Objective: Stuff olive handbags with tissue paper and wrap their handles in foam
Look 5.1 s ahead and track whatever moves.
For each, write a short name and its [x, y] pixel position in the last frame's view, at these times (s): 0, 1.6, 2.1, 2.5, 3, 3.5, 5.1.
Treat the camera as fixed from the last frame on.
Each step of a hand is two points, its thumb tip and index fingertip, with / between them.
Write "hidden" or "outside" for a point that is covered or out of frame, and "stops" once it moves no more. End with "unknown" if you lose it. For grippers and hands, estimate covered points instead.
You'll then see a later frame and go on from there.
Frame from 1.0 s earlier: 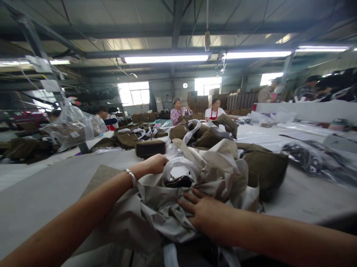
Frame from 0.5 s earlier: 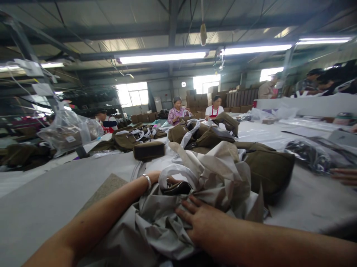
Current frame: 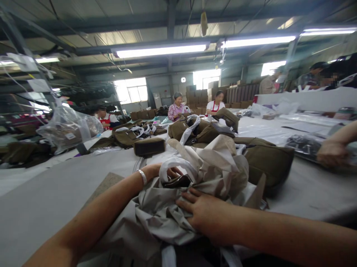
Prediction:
olive handbag with foam-wrapped handles: [180, 211] [186, 224] [188, 228] [189, 230] [186, 246] [194, 247] [191, 234]
crumpled sheet of grey tissue paper: [178, 202] [167, 191] [170, 198] [172, 202] [178, 219] [180, 223] [178, 205]
coiled dark shoulder strap: hidden [179, 210] [183, 203] [179, 180] [179, 196] hidden hidden
left hand: [182, 178]/[180, 179] [175, 206]/[175, 207] [177, 210]/[180, 197] [180, 197]/[184, 187] [175, 218]/[186, 217] [177, 233]/[184, 237] [170, 192]/[174, 192]

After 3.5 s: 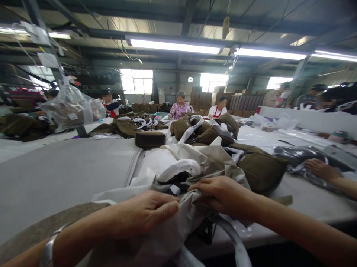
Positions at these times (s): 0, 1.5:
olive handbag with foam-wrapped handles: [192, 228] [190, 218]
crumpled sheet of grey tissue paper: [181, 208] [180, 192]
left hand: [181, 213]/[185, 219] [174, 180]/[177, 182]
right hand: [201, 201]/[187, 192] [204, 186]/[189, 181]

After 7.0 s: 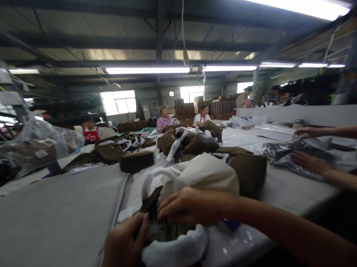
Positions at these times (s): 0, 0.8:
olive handbag with foam-wrapped handles: [165, 231] [184, 246]
crumpled sheet of grey tissue paper: [198, 179] [203, 188]
left hand: [147, 219]/[149, 222] [195, 205]/[192, 172]
right hand: [169, 219]/[160, 216] [207, 234]/[193, 207]

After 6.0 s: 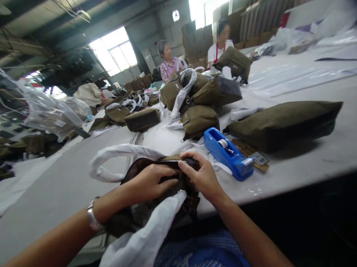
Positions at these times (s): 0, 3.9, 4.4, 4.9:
olive handbag with foam-wrapped handles: [153, 202] [170, 158] [158, 174] [161, 182]
right hand: [180, 163]/[180, 159] [174, 164]/[174, 155] [184, 153]/[181, 148] [183, 157]/[179, 151]

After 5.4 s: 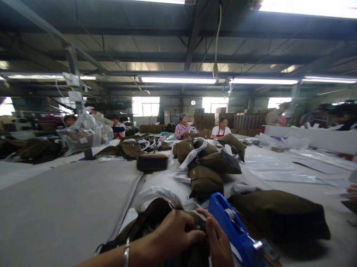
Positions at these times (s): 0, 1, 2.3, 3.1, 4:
olive handbag with foam-wrapped handles: [156, 234] [159, 256] [176, 248] [174, 254] [172, 262]
left hand: [202, 237]/[193, 244] [195, 232]/[192, 239] [151, 224]/[150, 224] [122, 223]/[116, 232] [125, 226]/[115, 244]
right hand: [209, 219]/[199, 212] [206, 220]/[200, 211] [215, 220]/[211, 214] [219, 227]/[217, 220] [209, 234]/[207, 218]

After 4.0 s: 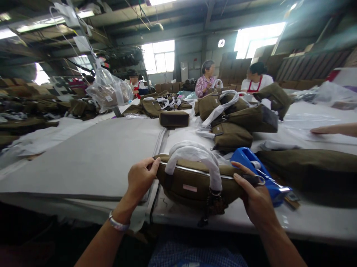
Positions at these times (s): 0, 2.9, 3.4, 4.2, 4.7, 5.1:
olive handbag with foam-wrapped handles: [198, 185] [187, 183] [183, 180] [191, 164] [195, 161] [195, 161]
right hand: [235, 173]/[232, 162] [216, 166]/[218, 157] [231, 160]/[229, 152] [233, 181]/[229, 176] [223, 191]/[217, 192] [226, 202]/[218, 197]

